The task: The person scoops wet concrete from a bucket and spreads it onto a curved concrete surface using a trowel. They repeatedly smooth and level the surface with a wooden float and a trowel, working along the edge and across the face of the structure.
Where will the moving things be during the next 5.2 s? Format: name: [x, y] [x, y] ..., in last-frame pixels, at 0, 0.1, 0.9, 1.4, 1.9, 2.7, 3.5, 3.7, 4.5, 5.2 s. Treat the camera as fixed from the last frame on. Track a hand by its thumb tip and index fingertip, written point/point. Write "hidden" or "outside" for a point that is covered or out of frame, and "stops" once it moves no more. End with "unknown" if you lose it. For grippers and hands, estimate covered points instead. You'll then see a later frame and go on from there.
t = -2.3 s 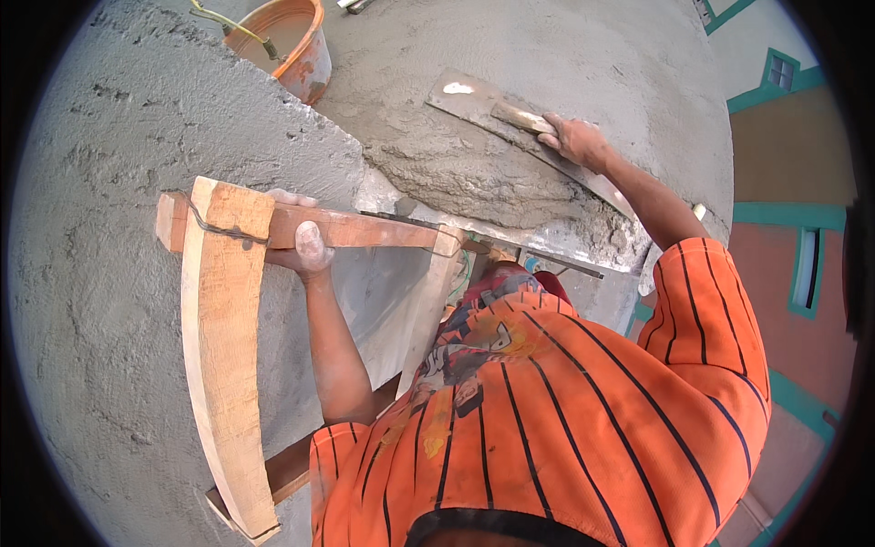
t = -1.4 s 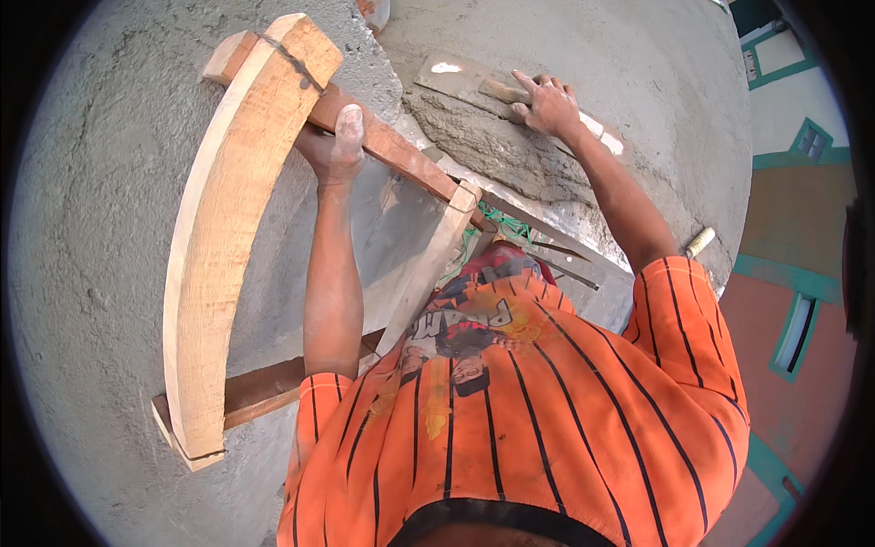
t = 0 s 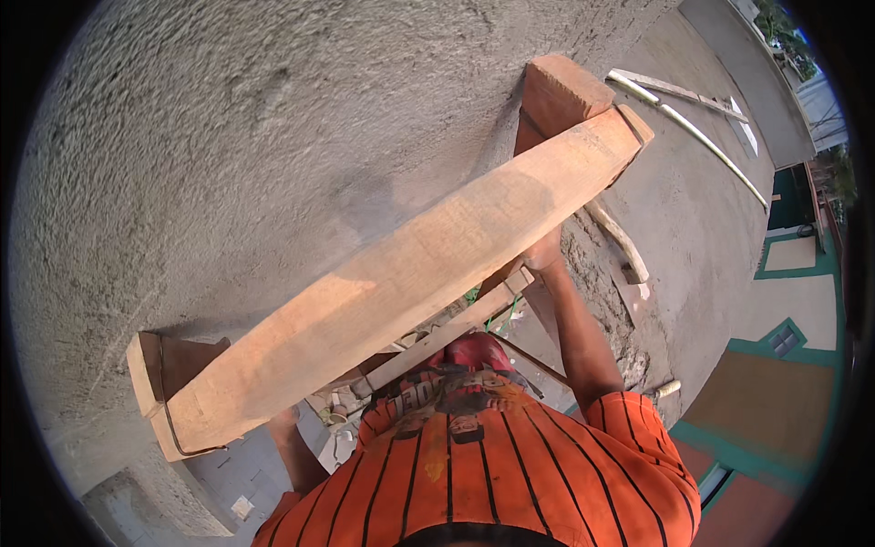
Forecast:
long wooden float: [615, 250] [615, 250] [615, 250] [602, 225] [590, 262] [518, 288] [516, 302] stops
pointed trowel with pale handle: [662, 392] [662, 392] [662, 392] [662, 392] [662, 392] [662, 392] [662, 392] [641, 406] [616, 379] [607, 351]
left hand: [271, 362]/[242, 341] [279, 350]/[240, 332] [241, 381]/[183, 374] [268, 426]/[194, 423] [435, 332]/[435, 311] [516, 301]/[516, 297] [499, 274]/[503, 282] [499, 280]/[504, 287] stops
right hand: [515, 220]/[532, 188] [528, 216]/[540, 188] [540, 230]/[546, 196] [614, 238]/[629, 232] [596, 313]/[618, 309] [513, 329]/[525, 319] [651, 418]/[658, 398] [655, 413]/[658, 397] [617, 421]/[624, 413] [588, 365]/[585, 366]

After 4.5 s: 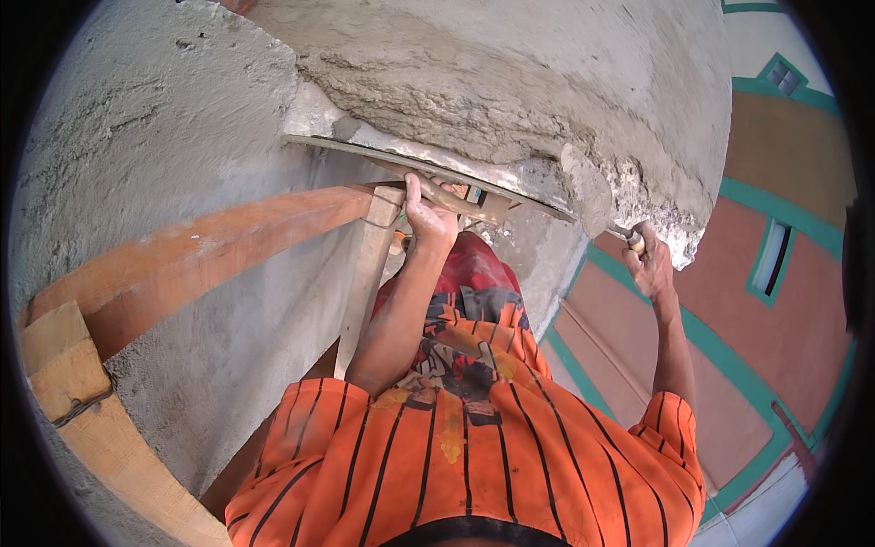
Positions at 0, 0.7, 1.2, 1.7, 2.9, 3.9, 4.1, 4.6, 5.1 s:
long wooden float: [437, 183] [434, 182] [419, 170] [391, 159] [429, 181] [430, 183] [428, 180] [428, 184] [439, 181]
pointed trowel with pale handle: [604, 212] [552, 207] [432, 159] [410, 154] [395, 100] [442, 141] [424, 79] [349, 101] [344, 90]
right hand: [634, 247]/[638, 233] [559, 216]/[558, 215] [456, 181]/[462, 183] [431, 177]/[441, 185] [483, 84]/[489, 61] [508, 155]/[518, 144] [504, 95]/[521, 89] [402, 103]/[419, 96] [425, 74]/[431, 57]

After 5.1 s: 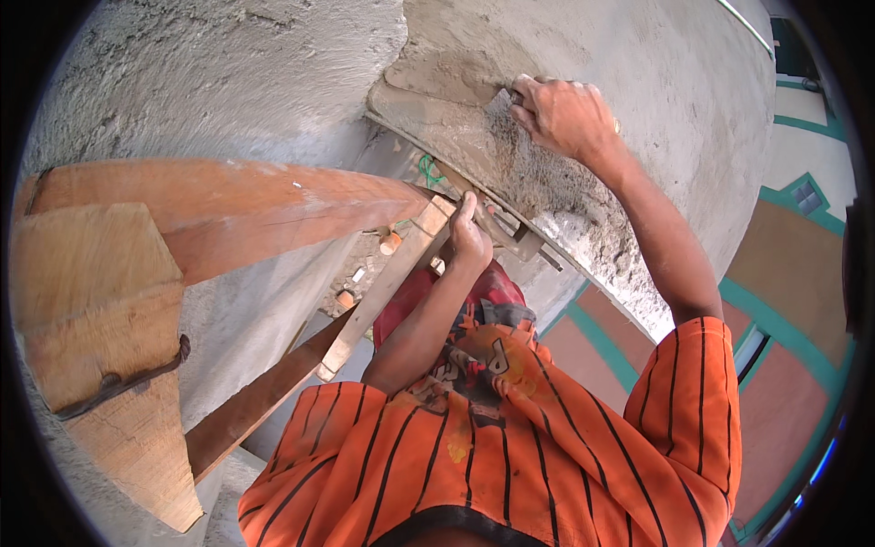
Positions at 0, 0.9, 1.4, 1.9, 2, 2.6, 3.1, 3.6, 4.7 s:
long wooden float: [481, 201] [481, 203] [478, 199] [473, 198] [473, 198] [469, 197] [472, 200] [469, 200] [462, 191]
pointed trowel with pale handle: [472, 103] [539, 93] [571, 138] [496, 99] [532, 128] [562, 124] [558, 155] [535, 175] [499, 172]
right hand: [518, 107]/[525, 93] [581, 77]/[574, 70] [610, 130]/[608, 120] [541, 90]/[532, 80] [572, 117]/[566, 107] [599, 138]/[599, 130] [593, 190]/[603, 200] [551, 191]/[566, 192] [515, 216]/[493, 222]

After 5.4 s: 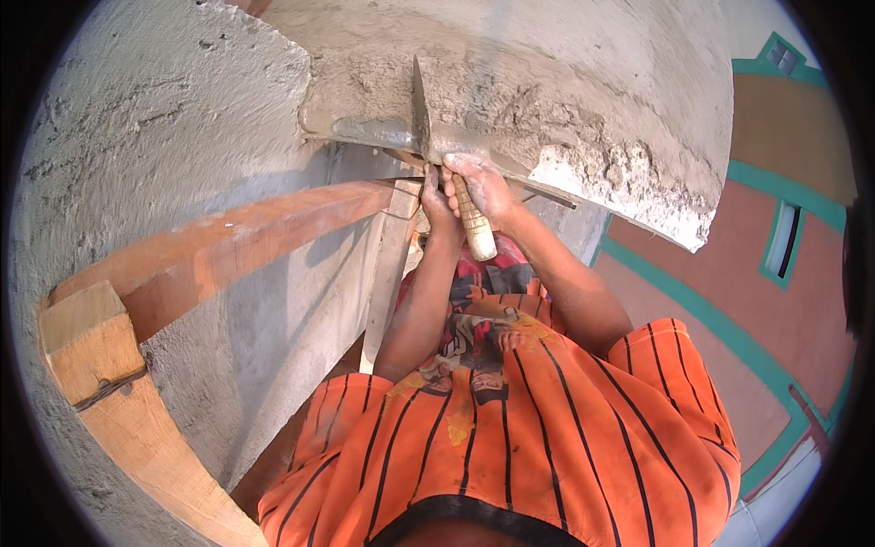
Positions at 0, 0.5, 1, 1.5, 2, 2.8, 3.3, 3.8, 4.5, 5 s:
long wooden float: [427, 167] [414, 164] [445, 178] [411, 161] [446, 176] [450, 179] [457, 181] [456, 181] [458, 181] [446, 176]
pointed trowel with pale handle: [431, 144] [417, 131] [491, 160] [421, 127] [470, 155] [560, 151] [560, 164] [532, 155] [564, 166] [429, 100]
left hand: [432, 167]/[456, 162] [422, 173]/[450, 165] [416, 170]/[438, 163] [418, 174]/[433, 160] [414, 165]/[453, 170] [417, 166]/[428, 159] [411, 165]/[425, 157] [410, 167]/[425, 158] [415, 164]/[425, 156] [418, 162]/[435, 148]
right hand: [449, 158]/[449, 177] [434, 153]/[428, 172] [497, 182]/[486, 199] [435, 142]/[432, 161] [487, 181]/[479, 199] [563, 207]/[566, 208] [566, 225]/[580, 215] [527, 208]/[543, 201] [590, 202]/[588, 215] [442, 150]/[460, 145]

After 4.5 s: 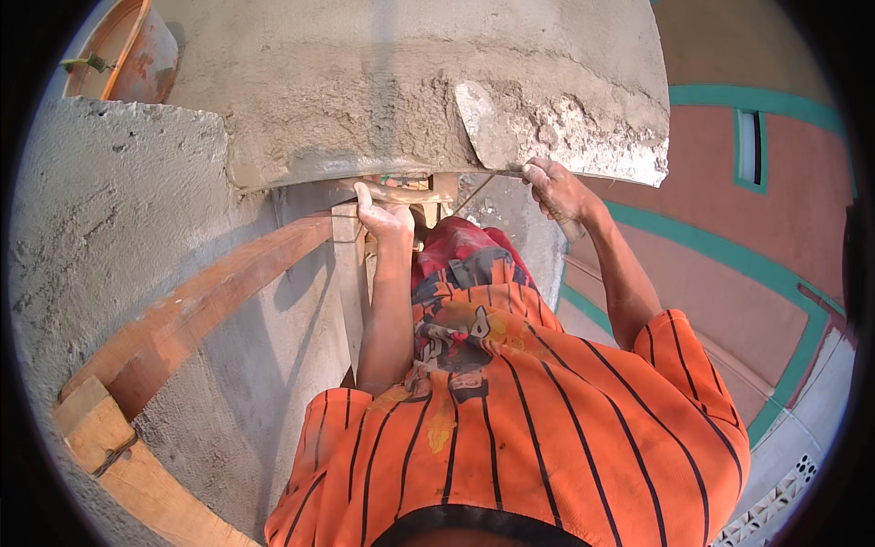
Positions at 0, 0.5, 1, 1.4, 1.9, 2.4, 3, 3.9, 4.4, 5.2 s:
pointed trowel with pale handle: [498, 142] [347, 121] [506, 143] [483, 160] [448, 128] [448, 115] [486, 149] [371, 157] [529, 134] [506, 118]
right hand: [532, 170]/[536, 183] [368, 164]/[387, 154] [506, 159]/[509, 162] [514, 204]/[521, 193] [454, 167]/[467, 162] [453, 147]/[468, 139] [503, 186]/[513, 174] [390, 195]/[404, 185] [517, 154]/[516, 157] [489, 127]/[482, 138]

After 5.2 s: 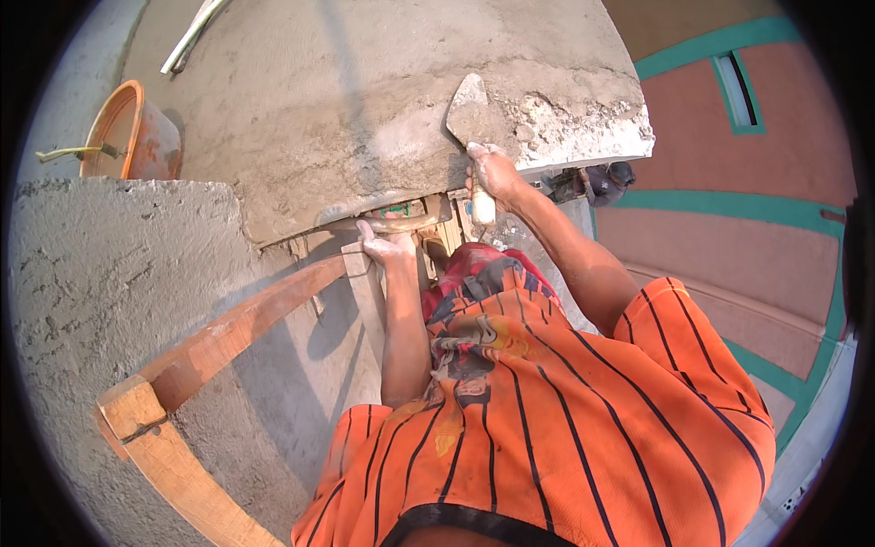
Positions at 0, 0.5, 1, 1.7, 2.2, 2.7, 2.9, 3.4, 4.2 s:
long wooden float: [403, 215] [389, 216] [406, 210] [459, 216] [487, 242] [445, 230] [418, 211] [471, 121] [527, 92]
pointed trowel with pale handle: [472, 131] [383, 172] [519, 111] [513, 65] [526, 51] stops
left hand: [356, 221]/[365, 211] [350, 221]/[363, 209] [361, 216]/[373, 206] [438, 215]/[447, 213] [488, 238]/[495, 235] [481, 256]/[501, 229] [452, 233]/[479, 200] [486, 145]/[495, 140] [347, 295]/[325, 289]
right hand: [470, 145]/[467, 157] [406, 197]/[423, 190] [523, 134]/[531, 135] [537, 88]/[543, 87] [536, 115]/[533, 96] [560, 204]/[562, 183] [582, 218]/[585, 203] [503, 184]/[504, 126] [531, 78]/[539, 59]

